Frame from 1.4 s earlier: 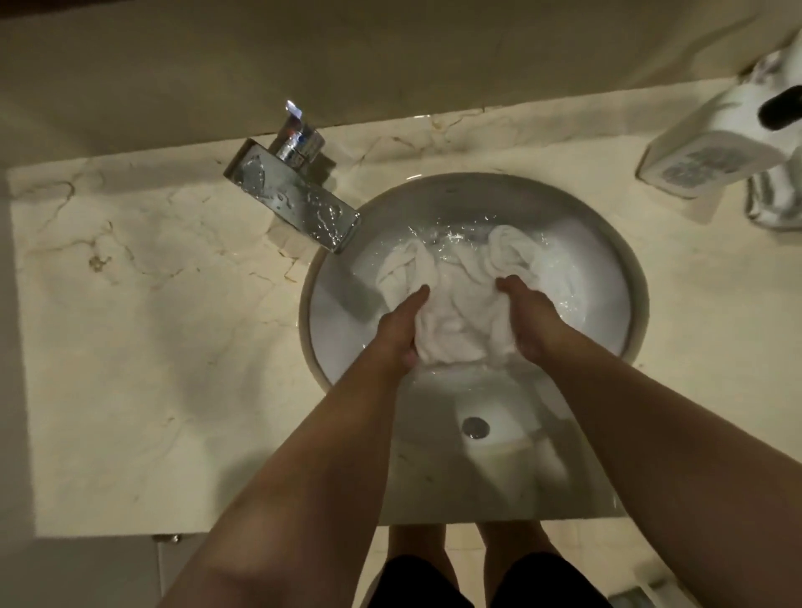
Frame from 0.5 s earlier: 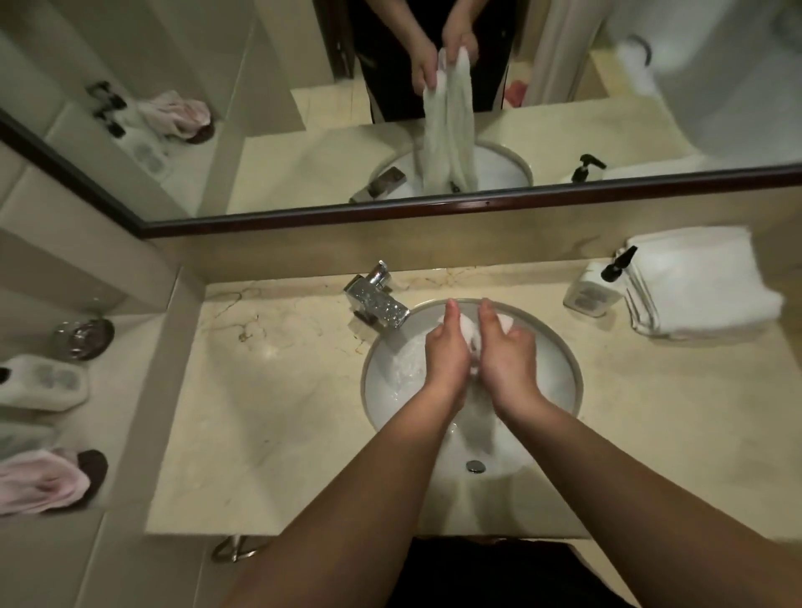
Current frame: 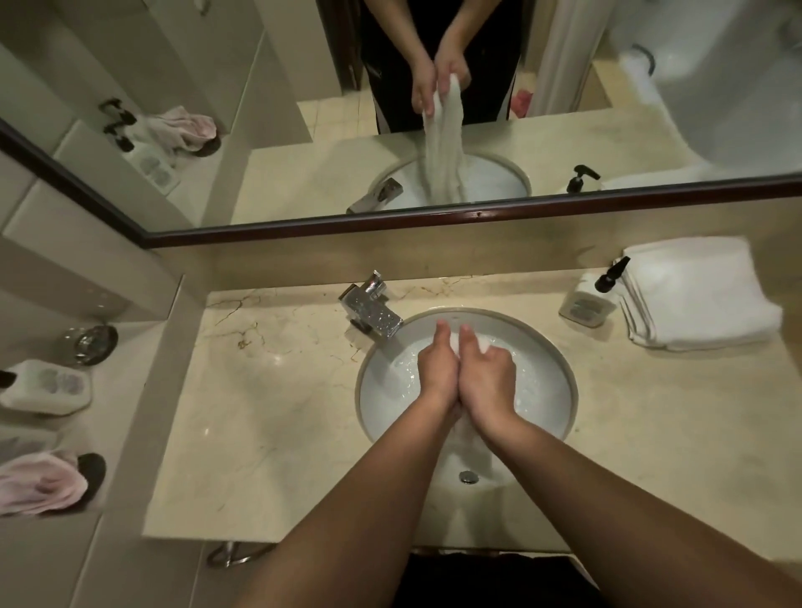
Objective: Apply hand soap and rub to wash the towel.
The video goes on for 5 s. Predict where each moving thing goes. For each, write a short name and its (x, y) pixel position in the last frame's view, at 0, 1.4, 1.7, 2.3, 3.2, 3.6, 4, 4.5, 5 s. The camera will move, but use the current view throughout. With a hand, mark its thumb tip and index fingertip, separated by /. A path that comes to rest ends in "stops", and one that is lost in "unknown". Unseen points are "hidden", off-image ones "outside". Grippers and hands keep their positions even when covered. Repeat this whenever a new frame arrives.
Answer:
wet white hand towel: (456, 351) (476, 347) (476, 349) (464, 330) (463, 373) (461, 375) (465, 390) (448, 361) (447, 350)
left hand: (444, 323)/(465, 349) (463, 315)/(476, 332) (466, 313)/(481, 332) (452, 305)/(466, 319) (438, 388)/(420, 381) (430, 393)/(430, 402) (439, 386)/(447, 394) (413, 352)/(411, 347) (385, 347)/(385, 347)
right hand: (467, 323)/(458, 363) (484, 293)/(473, 324) (489, 290)/(479, 324) (467, 305)/(457, 343) (490, 379)/(504, 376) (483, 396)/(488, 408) (488, 370)/(491, 383) (488, 355)/(483, 353) (507, 326)/(516, 305)

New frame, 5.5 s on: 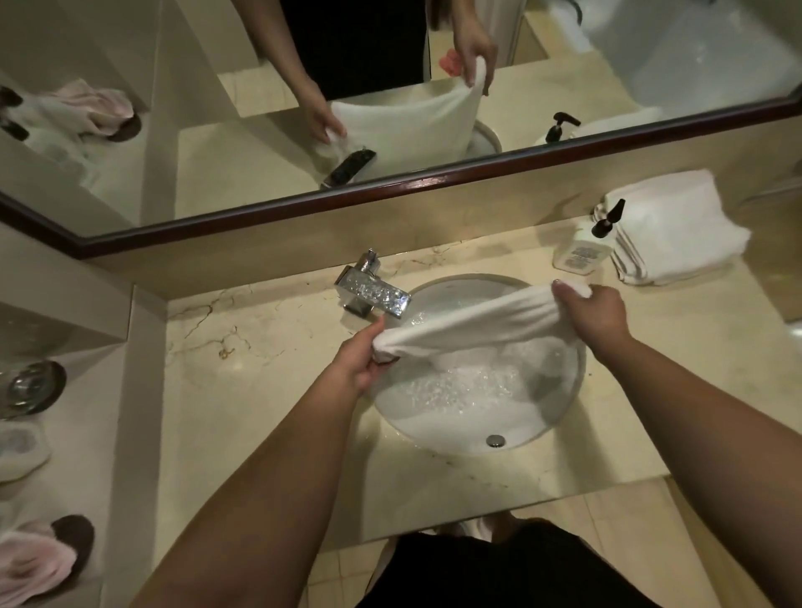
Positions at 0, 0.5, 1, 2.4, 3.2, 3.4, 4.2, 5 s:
wet white hand towel: (476, 326) (474, 343) (488, 341) (518, 349) (483, 379) (466, 367) (459, 375) (446, 366)
left hand: (388, 321)/(394, 336) (427, 345)/(437, 351) (469, 299)/(491, 313) (489, 309)/(516, 324) (426, 351)/(421, 364) (418, 344)/(416, 355) (414, 350)/(413, 360) (391, 337)/(399, 339)
right hand: (559, 282)/(569, 301) (529, 284)/(513, 291) (485, 280)/(482, 314) (513, 297)/(527, 333) (532, 365)/(536, 380) (505, 344)/(506, 345) (444, 338)/(456, 323) (423, 284)/(426, 301)

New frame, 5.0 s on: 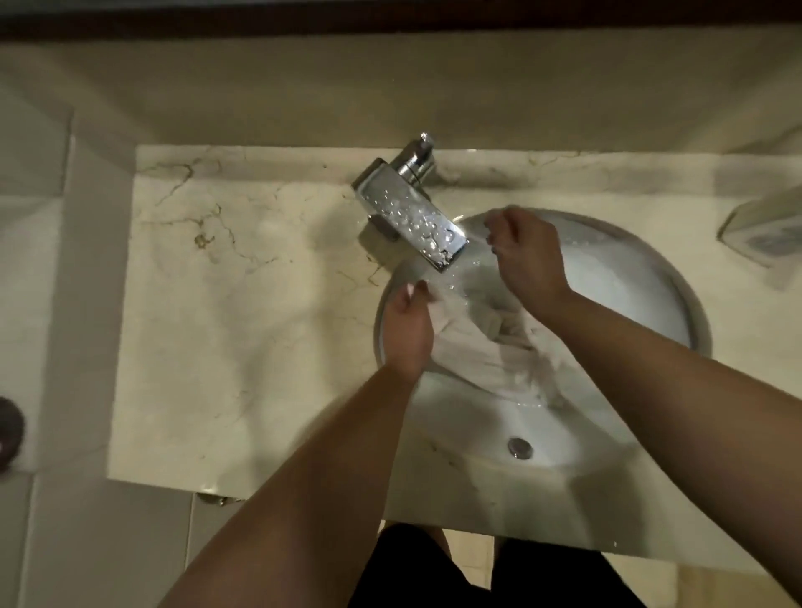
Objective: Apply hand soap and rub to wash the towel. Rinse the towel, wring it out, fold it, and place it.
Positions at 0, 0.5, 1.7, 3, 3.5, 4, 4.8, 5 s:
wet white hand towel: (489, 345) (478, 334) (510, 359) (644, 399) (653, 388) (630, 458) (553, 400) (517, 428)
chrome faucet lever handle: (421, 150) (428, 144) (440, 154) stops
left hand: (422, 281)/(433, 284) (407, 272)/(422, 292) (519, 294)/(512, 329) (653, 314)/(585, 370) (609, 359)/(616, 354) (576, 491)/(566, 419) (504, 347)/(507, 338) (498, 341)/(514, 358)
right hand: (495, 212)/(491, 238) (410, 127)/(447, 173) (507, 313)/(505, 319) (676, 339)/(627, 342) (756, 331)/(743, 291) (716, 438)/(671, 442) (593, 484)/(629, 390) (597, 468)/(644, 492)

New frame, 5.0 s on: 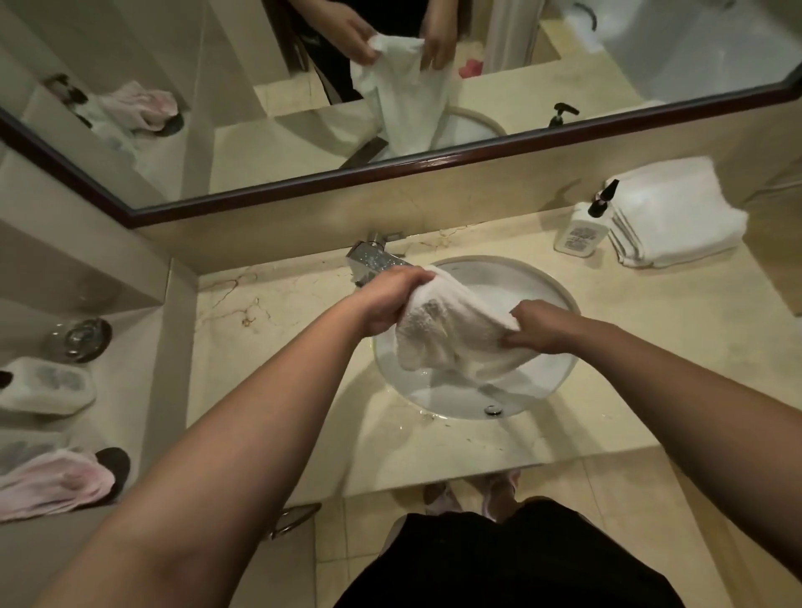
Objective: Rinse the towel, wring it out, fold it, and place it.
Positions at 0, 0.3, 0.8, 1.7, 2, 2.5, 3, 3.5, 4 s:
wet white hand towel: (454, 326) (461, 306) (473, 369) (468, 340) (471, 348) (466, 366) (466, 342) (463, 334) (469, 352)
left hand: (429, 278)/(438, 285) (419, 241)/(436, 251) (431, 344)/(420, 346) (471, 326)/(454, 303) (469, 332)/(453, 322) (459, 338)/(450, 343) (469, 338)/(451, 316) (452, 304)/(442, 313) (458, 314)/(453, 336)
right hand: (503, 344)/(522, 340) (515, 294)/(509, 304) (512, 368)/(537, 373) (468, 328)/(468, 301) (470, 333)/(480, 331) (466, 342)/(463, 327) (461, 341)/(469, 314) (459, 307)/(471, 314) (466, 322)/(470, 337)

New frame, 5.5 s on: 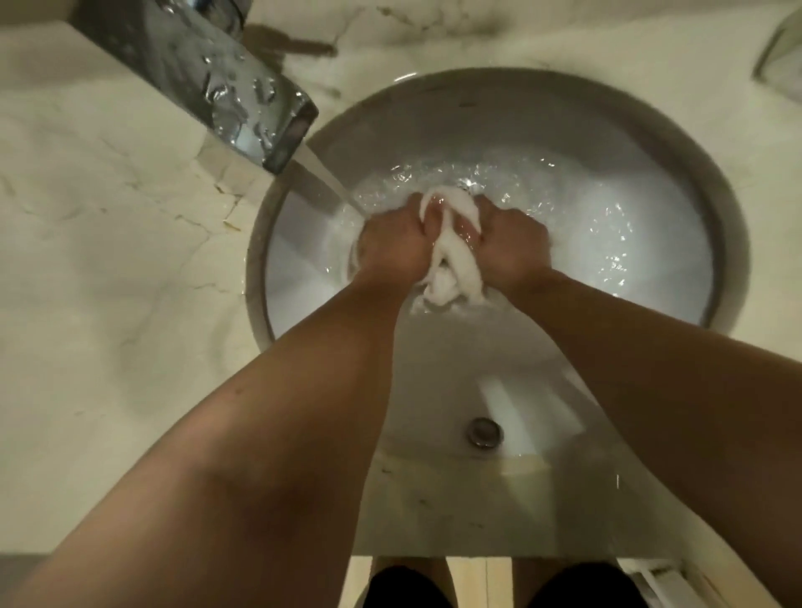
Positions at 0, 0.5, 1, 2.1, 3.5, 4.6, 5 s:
wet white hand towel: (449, 251) (434, 306) (440, 297) (453, 338) hidden (475, 265) (469, 240)
left hand: (434, 195)/(423, 206) (414, 251)/(405, 261) (416, 245)/(406, 254) (423, 329)/(390, 338) unknown
right hand: (456, 215)/(472, 205) (427, 265)/(457, 241) (425, 255)/(452, 220) (524, 316)/(553, 320) unknown

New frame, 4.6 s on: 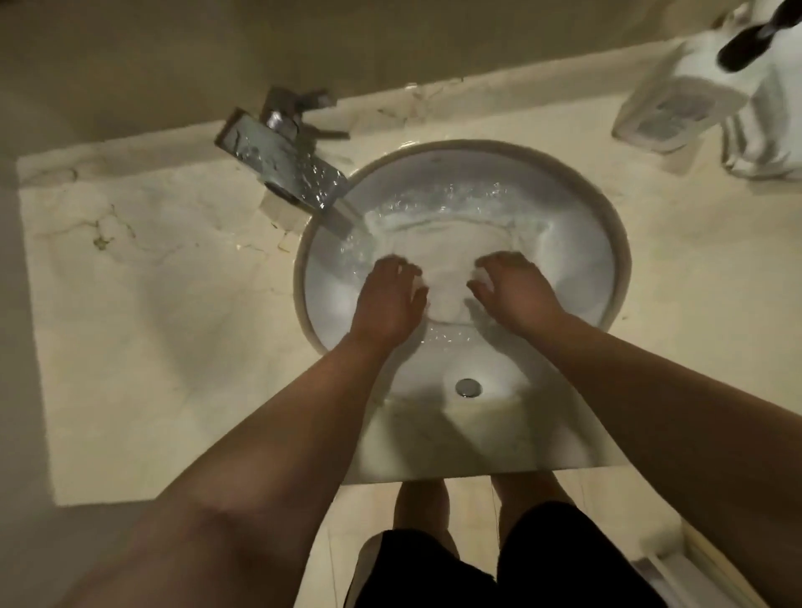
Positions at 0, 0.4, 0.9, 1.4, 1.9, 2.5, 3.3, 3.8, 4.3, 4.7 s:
wet white hand towel: (451, 270) (448, 254) (449, 244) (445, 276) (436, 248) (433, 240) (447, 251) (449, 230) (451, 245) (457, 247)
left hand: (422, 290)/(414, 277) (454, 263)/(429, 222) (431, 201)/(414, 205) (417, 251)/(408, 249) (425, 248)/(401, 219) (406, 226)/(395, 225) (459, 249)/(439, 219) (446, 213)/(414, 204) (433, 207)/(429, 221) (458, 247)/(445, 215)
right hand: (472, 286)/(481, 268) (445, 271)/(457, 220) (444, 216)/(464, 215) (457, 252)/(462, 251) (428, 254)/(440, 209) (422, 206)/(435, 199) (456, 262)/(467, 226) (456, 208)/(482, 197) (459, 215)/(467, 212) (459, 258)/(476, 219)

